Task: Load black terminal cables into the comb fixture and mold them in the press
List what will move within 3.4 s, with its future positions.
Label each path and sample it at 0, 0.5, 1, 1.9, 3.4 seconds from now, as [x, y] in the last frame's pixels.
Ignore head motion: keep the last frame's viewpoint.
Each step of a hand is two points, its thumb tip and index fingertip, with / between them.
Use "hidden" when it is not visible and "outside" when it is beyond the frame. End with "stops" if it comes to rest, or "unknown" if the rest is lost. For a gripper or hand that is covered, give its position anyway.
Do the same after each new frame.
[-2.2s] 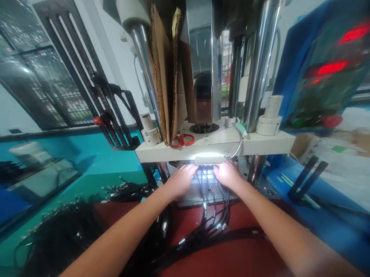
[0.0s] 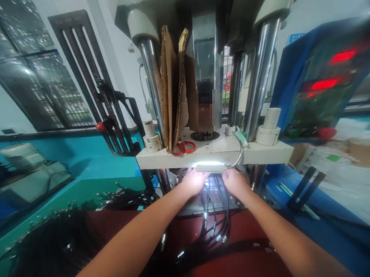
comb fixture loaded with black cables: [213, 180] [211, 182] [208, 180] [203, 181] [208, 182]
left hand: [206, 177]/[212, 172] [209, 174]/[212, 172] [201, 179]/[209, 171] [189, 182]/[198, 172] [204, 181]/[209, 173]

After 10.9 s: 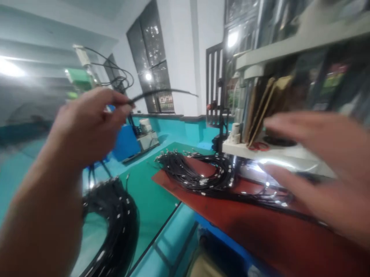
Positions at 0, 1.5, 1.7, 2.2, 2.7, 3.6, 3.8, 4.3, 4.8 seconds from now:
bunch of black terminal cables: [142, 96] hidden hidden [286, 215] [306, 222] [343, 228] [342, 227] [351, 228] [314, 225]

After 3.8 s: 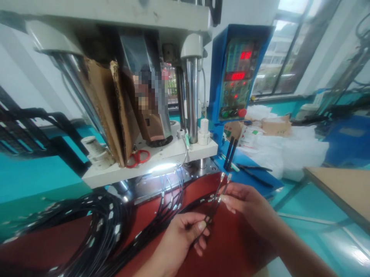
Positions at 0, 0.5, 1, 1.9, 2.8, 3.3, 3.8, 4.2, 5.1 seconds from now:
bunch of black terminal cables: [210, 217] [213, 217] [199, 228] [188, 236] [189, 220] [198, 226] [201, 220] [200, 219] [192, 211]
right hand: [221, 197]/[220, 200] [220, 190]/[219, 196] [228, 191]/[229, 200] [172, 181]/[175, 182] [182, 206]/[177, 197] [206, 196]/[206, 196] [207, 172]/[205, 171] [207, 176]/[203, 176] [197, 187]/[196, 185]

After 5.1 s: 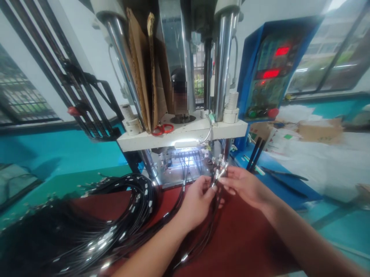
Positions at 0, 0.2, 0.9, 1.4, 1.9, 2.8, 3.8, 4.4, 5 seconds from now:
bunch of black terminal cables: [214, 199] [214, 197] [213, 197] [212, 195] [208, 189] [207, 191] [208, 201] [212, 196] [210, 196]
left hand: [221, 186]/[219, 185] [218, 184]/[216, 184] [220, 192]/[212, 183] [218, 191]/[211, 180] [213, 180]/[208, 174] [217, 179]/[218, 177] [217, 207]/[215, 205] [215, 184]/[215, 180] [211, 181]/[208, 185]
right hand: [220, 179]/[218, 177] [216, 180]/[215, 176] [217, 175]/[211, 172] [220, 169]/[218, 168] [214, 164]/[211, 160] [207, 166]/[206, 165] [206, 169]/[209, 171] [212, 157]/[210, 166] [209, 177]/[206, 159]

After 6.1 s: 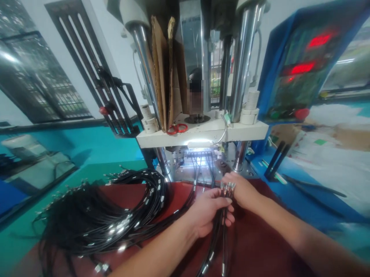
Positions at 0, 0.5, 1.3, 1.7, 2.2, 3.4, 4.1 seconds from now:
bunch of black terminal cables: [222, 214] [241, 227] [240, 231] stops
metal comb fixture bar: hidden [269, 204] [264, 201] [260, 200] [257, 198] [267, 207] [264, 206]
left hand: [233, 202]/[230, 198] [264, 219]/[255, 212] [266, 224]/[258, 226] [266, 225]/[259, 227] [268, 223]/[260, 225] [267, 217]/[258, 220] [267, 219]/[258, 223]
right hand: [224, 187]/[224, 191] [275, 219]/[270, 217] [273, 204]/[258, 204] [270, 205]/[254, 204] [268, 207]/[255, 202] [276, 208]/[260, 204] [273, 208]/[259, 203]

